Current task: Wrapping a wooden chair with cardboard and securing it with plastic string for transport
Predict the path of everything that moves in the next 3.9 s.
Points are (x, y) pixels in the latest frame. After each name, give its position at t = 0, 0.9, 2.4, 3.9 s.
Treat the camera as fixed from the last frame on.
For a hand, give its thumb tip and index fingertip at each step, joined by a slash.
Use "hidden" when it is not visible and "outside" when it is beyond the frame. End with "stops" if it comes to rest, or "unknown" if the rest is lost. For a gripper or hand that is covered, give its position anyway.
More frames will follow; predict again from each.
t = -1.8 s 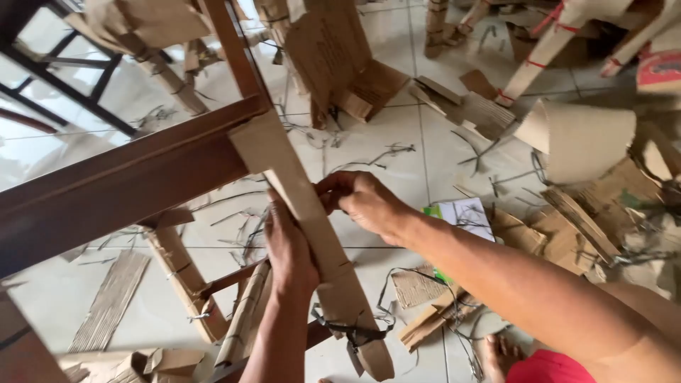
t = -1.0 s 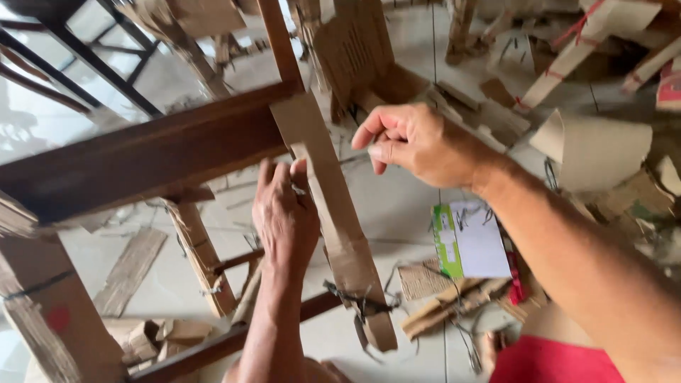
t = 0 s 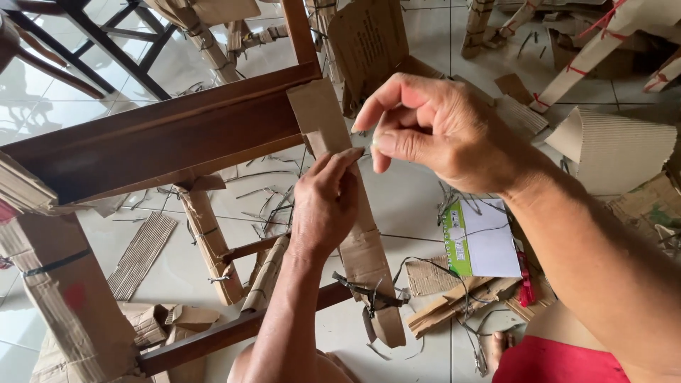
black plastic string: (365, 155) (349, 193) (346, 201) (328, 196)
left hand: (347, 178)/(360, 152) (336, 162)/(339, 152) (337, 166)/(342, 160) (280, 142)/(301, 168)
right hand: (380, 145)/(365, 129) (358, 170)/(354, 178) (347, 136)/(355, 140) (372, 134)/(361, 145)

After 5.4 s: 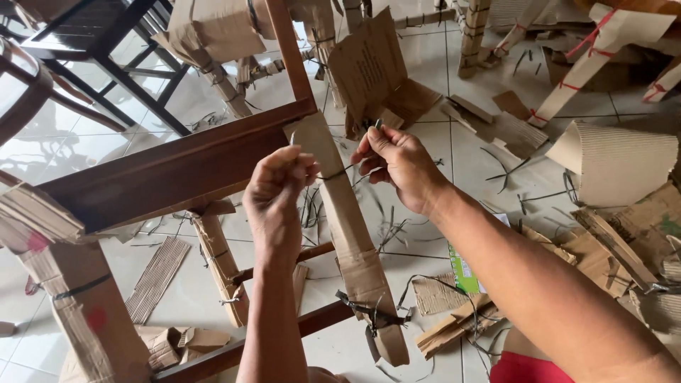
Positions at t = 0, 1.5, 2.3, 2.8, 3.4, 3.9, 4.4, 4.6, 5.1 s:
black plastic string: (335, 176) (349, 154) (339, 172) (342, 179) (345, 176) (346, 178) (355, 165) (361, 159) (350, 169)
left hand: (299, 166)/(297, 150) (324, 152)/(328, 149) (298, 132)/(300, 131) (332, 196)/(316, 152) (341, 173)/(345, 169) (335, 189)/(350, 173) (344, 173)/(348, 169) (348, 165)/(349, 166) (344, 168)/(344, 159)
right hand: (370, 128)/(364, 149) (352, 149)/(350, 168) (370, 152)/(356, 164) (369, 155)/(355, 167) (362, 155)/(349, 168) (361, 153)/(349, 165) (368, 144)/(365, 149) (393, 119)/(397, 149) (356, 163)/(353, 168)

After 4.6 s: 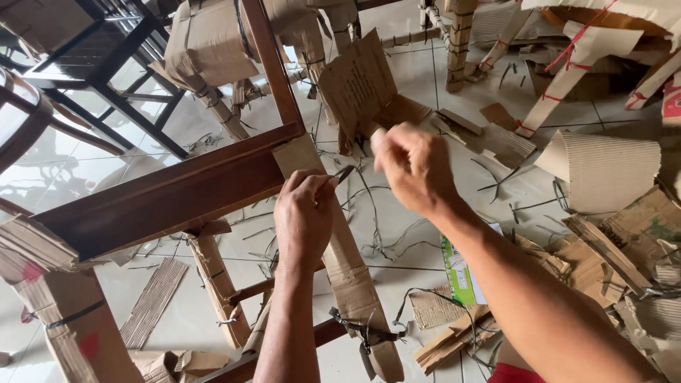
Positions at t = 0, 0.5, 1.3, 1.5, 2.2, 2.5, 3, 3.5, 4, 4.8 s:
black plastic string: (346, 176) (336, 185) (341, 193) (344, 202) (327, 186) (329, 190) (331, 194) stops
left hand: (334, 182)/(335, 183) (330, 185)/(330, 176) (335, 191)/(332, 191) (330, 190)/(329, 193) (319, 197)/(310, 176) (324, 196)/(311, 173) (330, 198)/(305, 172) (325, 200)/(302, 173) (309, 216)/(298, 201) (321, 203)/(325, 218)
right hand: (375, 136)/(381, 164) (343, 179)/(340, 184) (337, 177)/(342, 183) (336, 190)/(339, 191) (334, 189)/(328, 190) (339, 194)/(327, 191) (329, 173)/(325, 194) (331, 172)/(331, 192) (351, 167)/(344, 183) (353, 155)/(345, 167)

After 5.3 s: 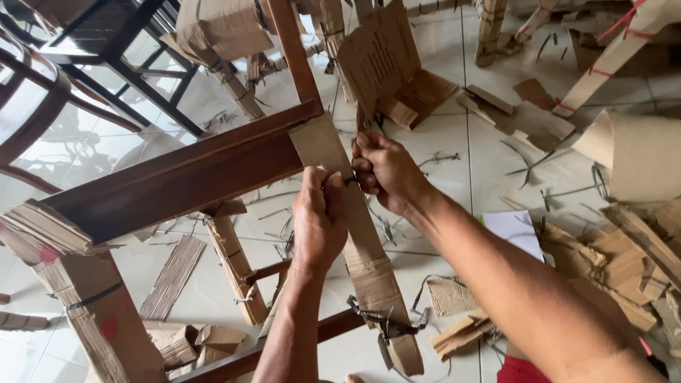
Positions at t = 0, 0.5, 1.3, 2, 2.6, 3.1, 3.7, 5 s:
pink utility knife: hidden hidden (535, 276) (546, 187) (419, 216) (394, 196) (419, 189) (421, 180)
left hand: (333, 176)/(336, 186) (341, 179)/(334, 188) (348, 199)/(343, 199) (402, 205)/(371, 213) (405, 204)/(420, 212) (407, 206)/(420, 202) (415, 209)/(397, 211) (376, 175)/(373, 169)
right hand: (361, 137)/(357, 150) (373, 159)/(369, 158) (533, 296)/(551, 291) (544, 201)/(538, 214) (438, 227)/(420, 202) (409, 209)/(401, 186) (435, 195)/(424, 177) (434, 186)/(425, 171)

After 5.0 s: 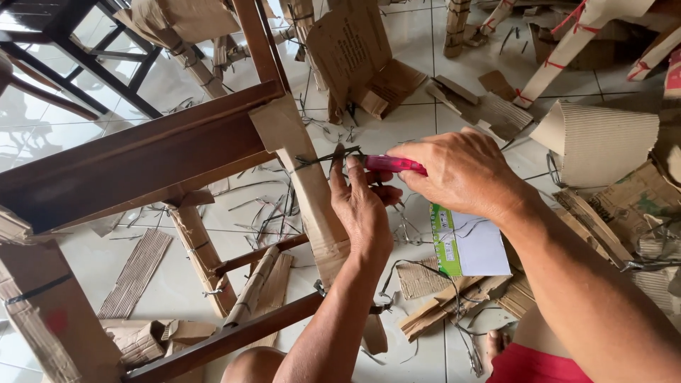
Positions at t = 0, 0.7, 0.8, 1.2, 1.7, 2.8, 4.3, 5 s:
long black plastic string: hidden hidden hidden hidden hidden (431, 245) (382, 247) (324, 248)
pink utility knife: (390, 164) (476, 105) (465, 117) (438, 204) hidden (463, 269) stops
left hand: (347, 160)/(346, 155) (347, 157)/(358, 156) (342, 161)/(353, 156) (395, 219)/(404, 224) (352, 239)/(380, 243) outside (288, 276)/(321, 266) (339, 242)/(351, 237)
right hand: (405, 171)/(397, 156) (487, 114)/(486, 105) (468, 131)/(469, 116) (450, 206)/(449, 209) (448, 243)/(410, 214) (449, 247)/(445, 244) (478, 220)/(470, 224) (368, 280)/(347, 221)

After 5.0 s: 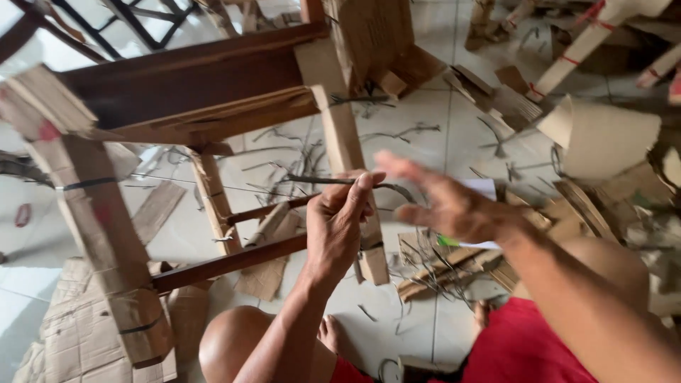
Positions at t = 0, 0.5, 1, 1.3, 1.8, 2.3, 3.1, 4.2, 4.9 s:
long black plastic string: (356, 183) (371, 149) (340, 146) (325, 149) (362, 179) (422, 228) (409, 233) (405, 229) (425, 231)
left hand: (372, 176)/(380, 177) (270, 144)/(300, 161) (107, 195)/(120, 182) (142, 173)/(156, 171) (363, 181)/(354, 160) (351, 172)/(344, 152) (343, 191)/(345, 189) (355, 208)/(349, 196) (327, 180)/(334, 185)
right hand: (394, 214)/(378, 163) (461, 144)/(454, 162) (567, 95)/(563, 104) (565, 108)/(566, 91) (410, 170)/(397, 191) (385, 176)/(374, 179) (393, 206)/(387, 196) (377, 194)/(365, 194) (387, 198)/(382, 199)

